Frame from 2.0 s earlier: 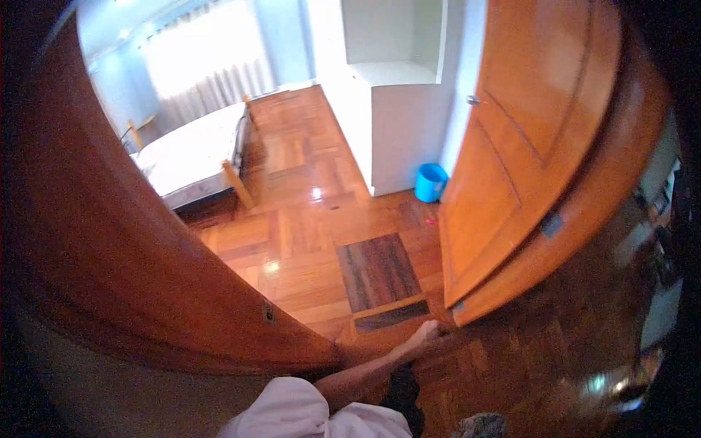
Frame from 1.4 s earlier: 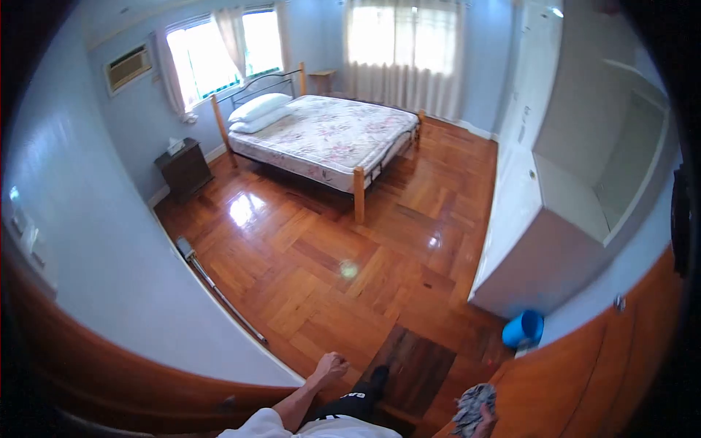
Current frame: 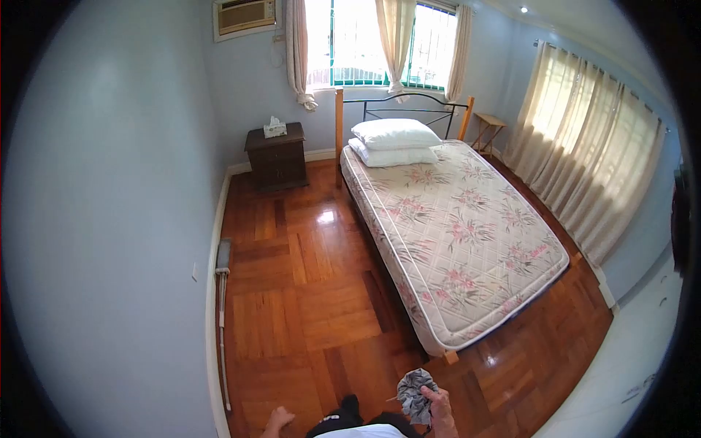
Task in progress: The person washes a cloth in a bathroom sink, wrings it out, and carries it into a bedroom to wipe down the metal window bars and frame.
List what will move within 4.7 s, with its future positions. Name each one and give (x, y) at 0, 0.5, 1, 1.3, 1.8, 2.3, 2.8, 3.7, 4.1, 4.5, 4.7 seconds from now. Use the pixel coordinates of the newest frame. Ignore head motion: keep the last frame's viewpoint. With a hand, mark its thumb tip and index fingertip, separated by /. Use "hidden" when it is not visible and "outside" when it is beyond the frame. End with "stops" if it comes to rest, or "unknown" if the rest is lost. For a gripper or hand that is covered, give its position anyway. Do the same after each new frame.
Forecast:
grey cleaning cloth: (415, 394) (386, 225) (354, 148) (342, 124) (321, 85) stops
left hand: (293, 414)/(289, 415) (291, 304)/(288, 309) unknown
right hand: (424, 386)/(417, 382) (390, 227)/(385, 230) unknown

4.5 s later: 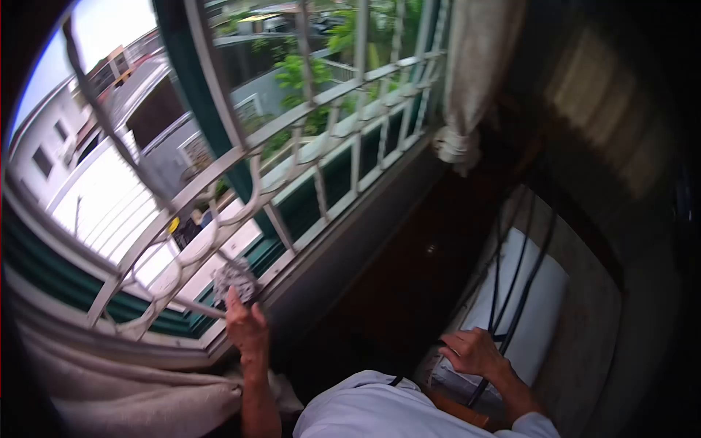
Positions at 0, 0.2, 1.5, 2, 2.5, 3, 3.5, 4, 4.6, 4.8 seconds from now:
grey cleaning cloth: (235, 284) (245, 297) (328, 256) (349, 275) (340, 274) (344, 285) (350, 276) (348, 282) (334, 273) (343, 246)
left hand: (253, 304)/(233, 285) (254, 316)/(249, 308) (288, 277)/(284, 271) (335, 281)/(331, 273) (340, 289)/(340, 281) (325, 273)/(321, 278) (306, 273)/(300, 281) (296, 264)/(292, 272) (321, 259)/(320, 267) (362, 292)/(355, 287)
right hand: (442, 349)/(447, 341) (429, 320)/(437, 313) (360, 263)/(358, 238) (363, 249)/(368, 246) (348, 295)/(342, 280) (361, 278)/(358, 273) (400, 243)/(397, 246) (393, 268)/(389, 267) (352, 268)/(347, 271) (376, 244)/(346, 254)

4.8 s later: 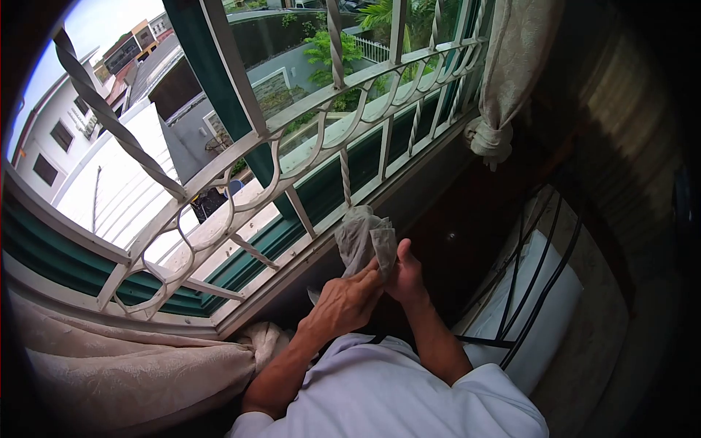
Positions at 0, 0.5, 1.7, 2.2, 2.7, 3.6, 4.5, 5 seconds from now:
grey cleaning cloth: (364, 239) (364, 248) (377, 261) (376, 278) (397, 255) (418, 174) (398, 195) (390, 188)
left hand: (379, 288)/(372, 282) (344, 266)/(338, 257) (332, 279)/(351, 264) (347, 273)/(339, 274) (374, 250)/(367, 238) (418, 198)/(406, 190) (395, 191)/(388, 203) (414, 179)/(395, 183)
right hand: (399, 240)/(367, 246) (383, 254)/(366, 249) (404, 249)/(392, 236) (405, 273)/(417, 256) (419, 250)/(417, 242) (427, 151)/(419, 146) (410, 186)/(390, 176) (403, 175)/(383, 170)

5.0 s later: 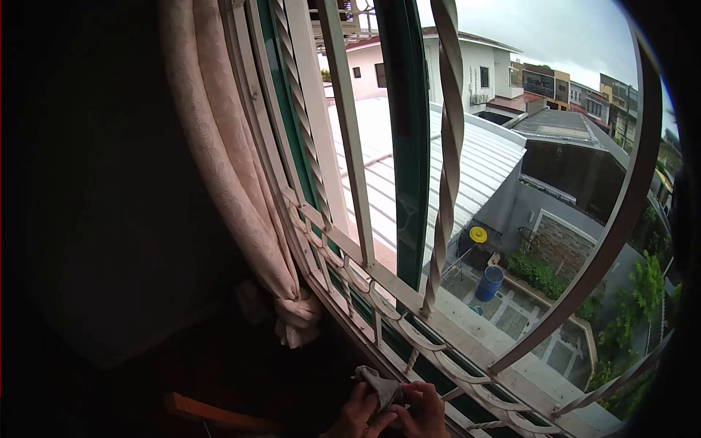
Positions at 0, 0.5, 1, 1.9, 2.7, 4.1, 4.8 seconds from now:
grey cleaning cloth: (380, 390) (349, 360) (338, 264) (312, 251) (289, 226) outside hidden
left hand: (389, 412)/(385, 394) (346, 366)/(338, 337) (338, 280)/(328, 247) (302, 229)/(307, 210) (284, 209)/(293, 189) unknown
right hand: (399, 405)/(402, 385) (377, 409)/(375, 380) (380, 412)/(382, 390) (376, 394)/(400, 362) (406, 317)/(442, 296) unknown

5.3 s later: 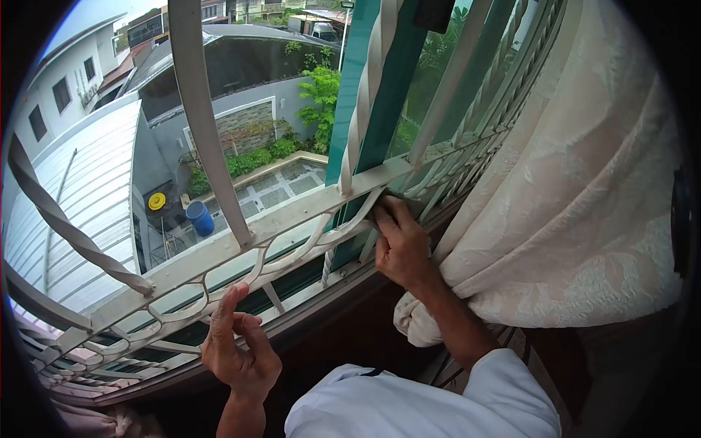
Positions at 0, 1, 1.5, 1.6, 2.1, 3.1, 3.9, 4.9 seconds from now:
grey cleaning cloth: (396, 205) (389, 204) (395, 230) (400, 216) (436, 179) (430, 195) (390, 241) (409, 217)
left hand: (246, 313)/(231, 282) (265, 302)/(239, 265) (271, 302)/(244, 265) (270, 304)/(243, 267) (270, 305)/(244, 267) (268, 304)/(244, 267) (267, 300)/(245, 271) (266, 298)/(247, 271)
right hand: (384, 232)/(374, 206) (393, 224)/(377, 202) (402, 229)/(398, 203) (404, 226)/(400, 203) (444, 171)/(440, 141) (441, 197)/(432, 165) (398, 227)/(409, 195) (415, 221)/(419, 198)

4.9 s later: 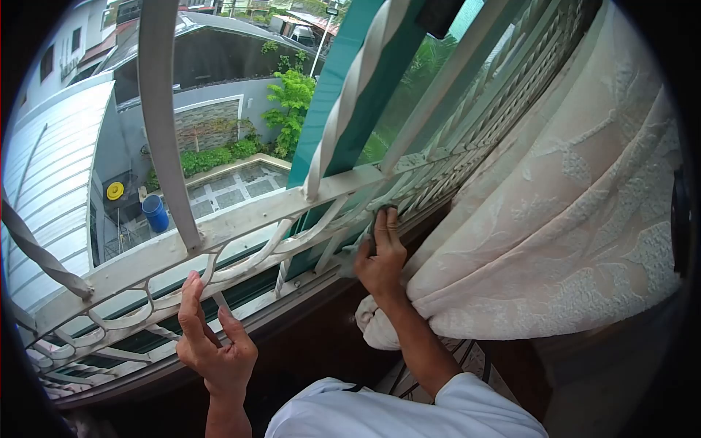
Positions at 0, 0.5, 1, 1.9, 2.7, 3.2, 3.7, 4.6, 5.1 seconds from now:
grey cleaning cloth: (372, 228) (371, 222) (353, 259) (408, 162) (278, 376) (290, 398) (307, 425) (460, 281) (485, 195)
left hand: (215, 308)/(195, 276) (220, 309)/(198, 277) (223, 308)/(197, 276) (383, 220)/(379, 174) (257, 380)/(250, 375) unknown
right hand: (379, 233)/(384, 209) (372, 221)/(364, 200) (366, 241)/(366, 220) (409, 177)/(402, 150) (302, 369)/(305, 355) unknown

